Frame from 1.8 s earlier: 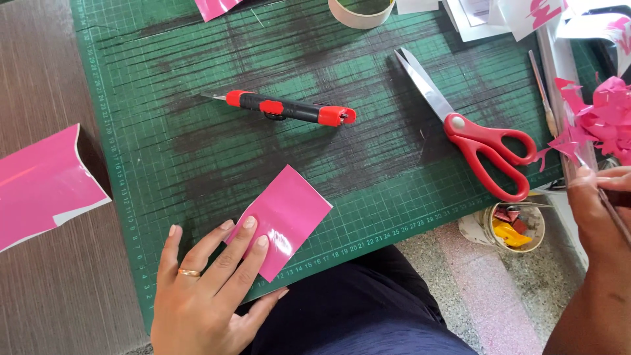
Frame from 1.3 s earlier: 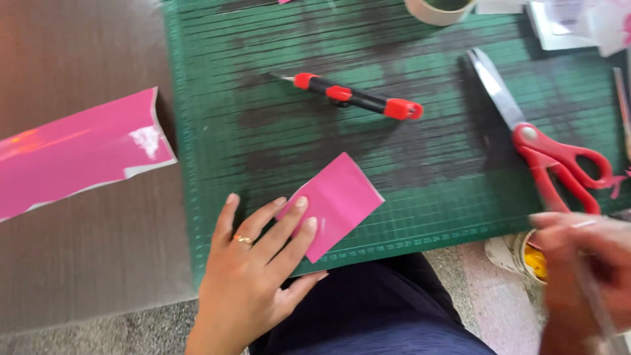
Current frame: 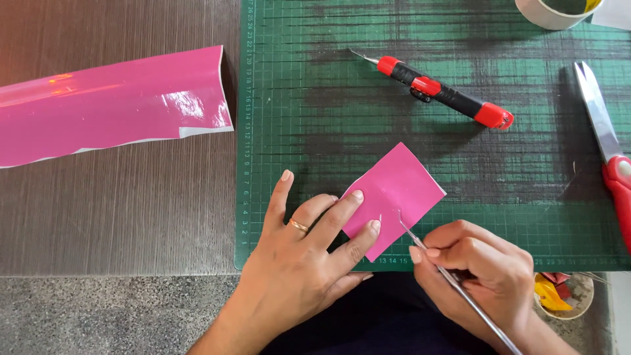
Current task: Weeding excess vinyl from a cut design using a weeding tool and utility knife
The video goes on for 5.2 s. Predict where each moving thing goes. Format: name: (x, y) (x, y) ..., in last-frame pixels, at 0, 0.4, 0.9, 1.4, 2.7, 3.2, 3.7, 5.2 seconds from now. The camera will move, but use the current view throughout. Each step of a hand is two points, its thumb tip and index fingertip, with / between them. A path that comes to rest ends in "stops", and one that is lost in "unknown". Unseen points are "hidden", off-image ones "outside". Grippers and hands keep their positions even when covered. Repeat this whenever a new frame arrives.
metal hooked weeding tool: (460, 290) (449, 290) (470, 282) (464, 280) hidden hidden hidden (586, 302)
red-handled scissors: (620, 171) (620, 171) (620, 171) (620, 171) hidden hidden (582, 292) (493, 267)
left hand: (369, 274)/(372, 227) (368, 271)/(371, 230) (370, 273)/(373, 228) (394, 241)/(385, 213) (406, 234)/(394, 217) (404, 239)/(395, 221) (394, 239)/(390, 220) (392, 239)/(386, 219)
right hand: (413, 247)/(441, 270) (404, 247)/(428, 269) (413, 243)/(440, 262) (416, 247)/(448, 268) unknown

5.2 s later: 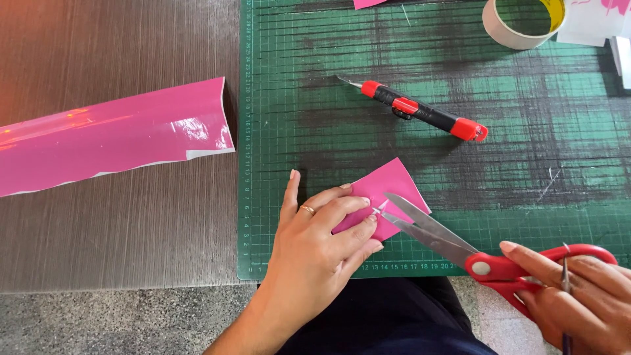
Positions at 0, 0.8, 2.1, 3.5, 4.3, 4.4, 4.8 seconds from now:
metal hooked weeding tool: (566, 296) (538, 297) (465, 288) (415, 274) (443, 283) (471, 284) (523, 273)
red-handled scissors: (481, 267) (461, 267) (592, 175) stops
ragged strip of excess pink vinyl: hidden hidden hidden hidden (397, 247) (412, 243) (440, 229)
left hand: (380, 242)/(373, 223) (379, 242)/(373, 223) (368, 251)/(381, 237) (362, 260)/(361, 245) (361, 261)/(362, 241) (362, 261)/(362, 239) (356, 260)/(390, 227)
right hand: (522, 278)/(551, 310) (543, 290)/(541, 328) (434, 255)/(459, 290) (373, 247)/(411, 276) (408, 255)/(422, 279) (424, 254)/(453, 280) (466, 247)/(522, 272)

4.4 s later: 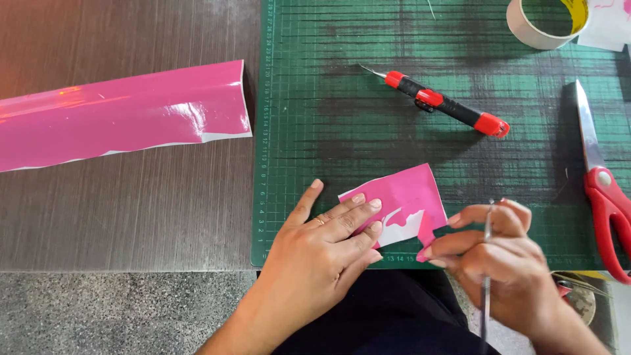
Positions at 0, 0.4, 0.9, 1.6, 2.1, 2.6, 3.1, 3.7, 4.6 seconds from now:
small pink vinyl decal on white backing: (393, 206) (396, 204) (402, 206) (400, 207) (400, 208) (398, 209) (399, 214) stops
metal hooked weeding tool: (486, 281) (539, 271) (553, 273) (546, 263) (553, 238) (597, 238) (592, 232) (604, 231) (606, 216)
ragged strip of excess pink vinyl: (427, 239) (456, 226) (468, 233) (470, 228) (470, 214) (493, 201) (493, 201) (501, 199) (508, 182)
left hand: (378, 255)/(378, 233) (372, 253)/(407, 222) (398, 249)/(433, 217) (403, 254)/(429, 226) (405, 256)/(430, 227) (401, 258)/(426, 230) (398, 254)/(423, 233) (397, 259)/(423, 237) (405, 261)/(423, 246)
right hand: (438, 250)/(467, 277) (481, 244)/(538, 271) (489, 256)/(551, 273) (487, 247)/(545, 264) (490, 216)/(547, 233) (528, 201)/(596, 222) (525, 197)/(592, 218) (534, 190)/(601, 215) (545, 162)/(610, 197)

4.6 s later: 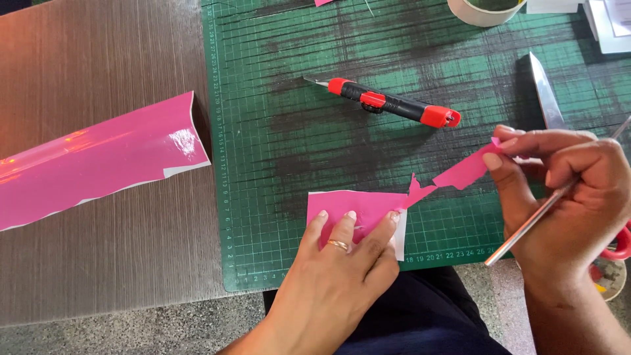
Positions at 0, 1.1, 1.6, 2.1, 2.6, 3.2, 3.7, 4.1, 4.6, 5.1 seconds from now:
small pink vinyl decal on white backing: (360, 223) (360, 224) (365, 225) (362, 226) (361, 227) (358, 227) (357, 225) (357, 222) (367, 245) (362, 235)
metal hooked weeding tool: (555, 197) (552, 200) (470, 175) (454, 162) (438, 138) (402, 120) (338, 100) (279, 104) (194, 236) (87, 295)
ragged strip of excess pink vinyl: (457, 174) (456, 153) (388, 128) (380, 127) (371, 117) (347, 98) (298, 87) (247, 101) (245, 157) (243, 216)
left hand: (369, 267)/(385, 250) (369, 268)/(388, 247) (374, 277)/(390, 257) (357, 280)/(387, 268) (341, 284)/(394, 269) (339, 280)/(391, 270) (360, 283)/(390, 267) (361, 285)/(390, 266) (355, 280)/(392, 264) (338, 293)/(395, 275)
right hand: (491, 148)/(554, 178) (482, 140)/(553, 165) (409, 161)/(466, 174) (407, 177)/(446, 167) (398, 159)/(430, 142) (369, 144)/(396, 119) (332, 127)/(332, 92) (286, 139)/(254, 80) (209, 242)/(188, 218) (23, 286)/(37, 251)

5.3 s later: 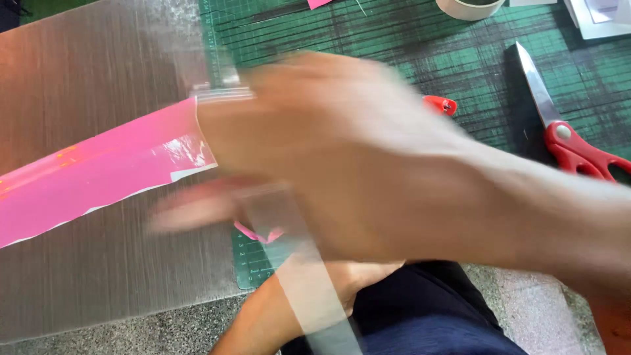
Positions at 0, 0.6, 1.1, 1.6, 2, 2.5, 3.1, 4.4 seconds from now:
small pink vinyl decal on white backing: (367, 218) (360, 205) (366, 212) (368, 212) (369, 212) (368, 214) (367, 216) (370, 232)
metal hooked weeding tool: (286, 237) (434, 240) (432, 237) (432, 233) (429, 234) (430, 234) (429, 236) (572, 352)
ragged strip of excess pink vinyl: (256, 234) (256, 234) (250, 236) (253, 235) (244, 231) (230, 241) (232, 250) outside
left hand: (358, 279)/(409, 253) (358, 267)/(395, 249) (328, 279)/(353, 259) (332, 258)/(351, 228) (333, 238)/(346, 213) (305, 240)/(321, 214) (328, 254)/(326, 235) outside
right hand: (271, 163)/(206, 169) (396, 233)/(376, 186) (393, 223)/(403, 213) (391, 218)/(411, 220) (391, 217)/(411, 224) (392, 219)/(416, 227) (390, 219)/(413, 228) outside

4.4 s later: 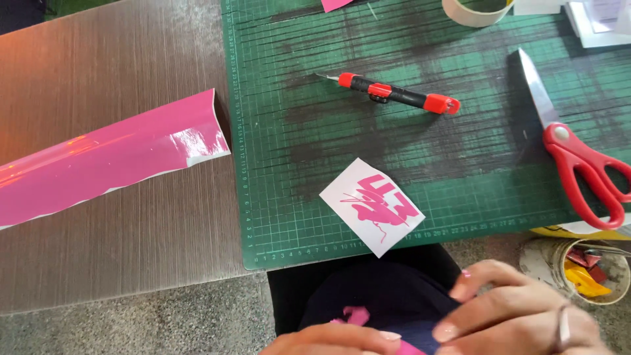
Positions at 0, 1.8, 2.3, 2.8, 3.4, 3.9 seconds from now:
metal hooked weeding tool: (563, 327) hidden outside outside (552, 315) outside
ragged strip of excess pink vinyl: (370, 325) (381, 311) (388, 296) (414, 353) (425, 321) (417, 278)
left hand: (341, 351)/(371, 343) (278, 281)/(305, 263) (299, 289)/(335, 273) (271, 354)/(302, 334) outside/(384, 249) outside/(354, 204)
right hand: outside outside (462, 303)/(503, 248) outside (452, 267)/(510, 296) (452, 351)/(465, 353)

